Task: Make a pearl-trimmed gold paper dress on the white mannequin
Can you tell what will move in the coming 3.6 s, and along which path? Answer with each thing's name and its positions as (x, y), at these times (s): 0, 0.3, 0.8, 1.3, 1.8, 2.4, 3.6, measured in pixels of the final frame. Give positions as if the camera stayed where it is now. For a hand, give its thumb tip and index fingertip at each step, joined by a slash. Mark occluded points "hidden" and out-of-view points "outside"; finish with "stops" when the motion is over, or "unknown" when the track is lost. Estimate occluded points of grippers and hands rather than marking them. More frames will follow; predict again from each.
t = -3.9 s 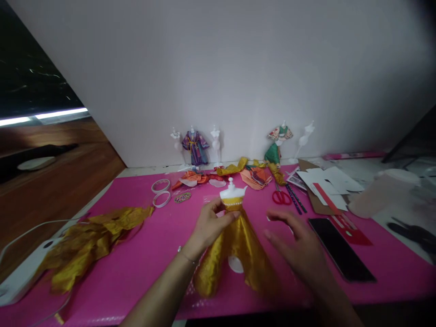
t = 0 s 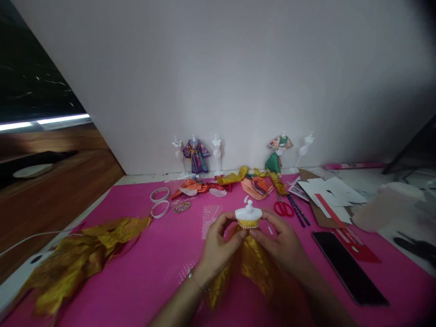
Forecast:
white mannequin in pearl-trimmed gold dress: (248, 248) (249, 248) (248, 248) (248, 247) (250, 244) (248, 236) (232, 253)
red-handled scissors: (283, 207) (283, 207) (283, 207) (283, 207) (283, 207) (280, 206) (287, 259)
left hand: (246, 230)/(243, 220) (249, 224)/(242, 217) (248, 221)/(242, 218) (243, 225)/(234, 211) (244, 220)/(235, 207) (250, 223)/(240, 208) (220, 222)/(236, 227)
right hand: (251, 229)/(248, 217) (258, 224)/(252, 211) (253, 220)/(250, 212) (266, 215)/(253, 210) (275, 220)/(264, 216) (280, 208)/(282, 207) (288, 274)/(282, 254)

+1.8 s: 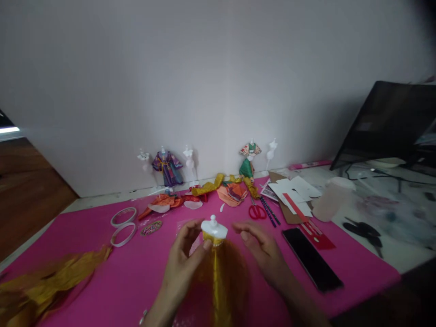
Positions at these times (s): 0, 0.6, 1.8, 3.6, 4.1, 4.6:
white mannequin in pearl-trimmed gold dress: (217, 263) (216, 253) (196, 278) (211, 294) (215, 308) (220, 319)
red-handled scissors: (257, 211) (255, 211) (259, 268) hidden (276, 306) (280, 313)
left hand: (210, 237)/(203, 223) (218, 239)/(208, 223) (183, 245)/(203, 245) (208, 253)/(227, 251) (228, 267)/(237, 267) (233, 275)/(243, 274)
right hand: (242, 230)/(233, 227) (255, 213)/(257, 211) (260, 284)/(254, 264) unknown

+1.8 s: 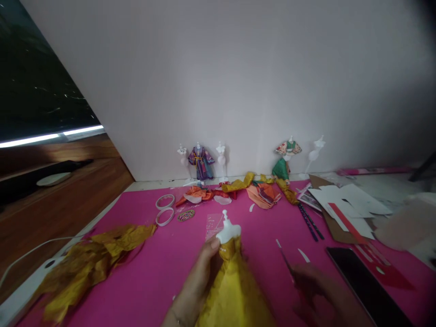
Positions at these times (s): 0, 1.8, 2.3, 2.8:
white mannequin in pearl-trimmed gold dress: (232, 272) (249, 294) (255, 310) (257, 322)
red-handled scissors: (296, 280) hidden outside outside
left hand: (220, 237)/(238, 242) (246, 251)/(265, 255) (269, 272)/(277, 275) (274, 282)/(283, 283)

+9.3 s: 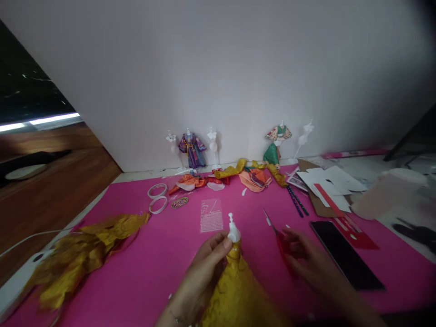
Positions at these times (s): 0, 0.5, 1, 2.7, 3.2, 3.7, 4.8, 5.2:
white mannequin in pearl-trimmed gold dress: (235, 274) (238, 277) (239, 277) (229, 223) (240, 216) (247, 216) (244, 226) (243, 240)
red-handled scissors: (279, 239) (278, 264) (272, 259) hidden (305, 270) (286, 258) (298, 260) (305, 261)
left hand: (236, 239)/(239, 244) (237, 242)/(241, 246) (239, 242)/(244, 245) (251, 204)/(234, 174) (252, 182)/(235, 174) (255, 201)/(237, 185) (242, 212)/(242, 208) (240, 230)/(236, 228)
right hand: (288, 253)/(281, 234) (281, 274)/(268, 251) (279, 267)/(265, 247) unknown

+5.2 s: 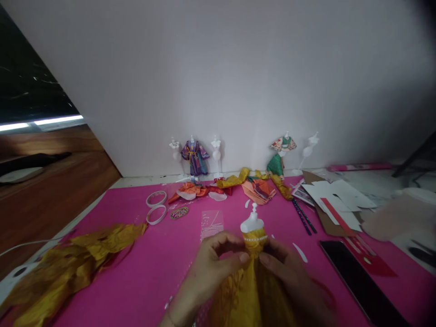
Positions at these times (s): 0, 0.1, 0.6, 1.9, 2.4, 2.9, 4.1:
white mannequin in pearl-trimmed gold dress: (252, 267) (253, 270) (252, 284) (244, 291) (226, 287) (226, 288) (252, 281)
left hand: (249, 255)/(244, 251) (251, 261)/(243, 259) (250, 279)/(244, 273) (244, 284)/(242, 273) (228, 275)/(234, 259) (223, 273)/(231, 259) (254, 269)/(257, 246)
right hand: (256, 254)/(248, 245) (256, 260)/(246, 248) (253, 278)/(249, 274) (251, 288)/(249, 284) (258, 284)/(247, 273) (256, 299)/(239, 275) (251, 262)/(260, 225)

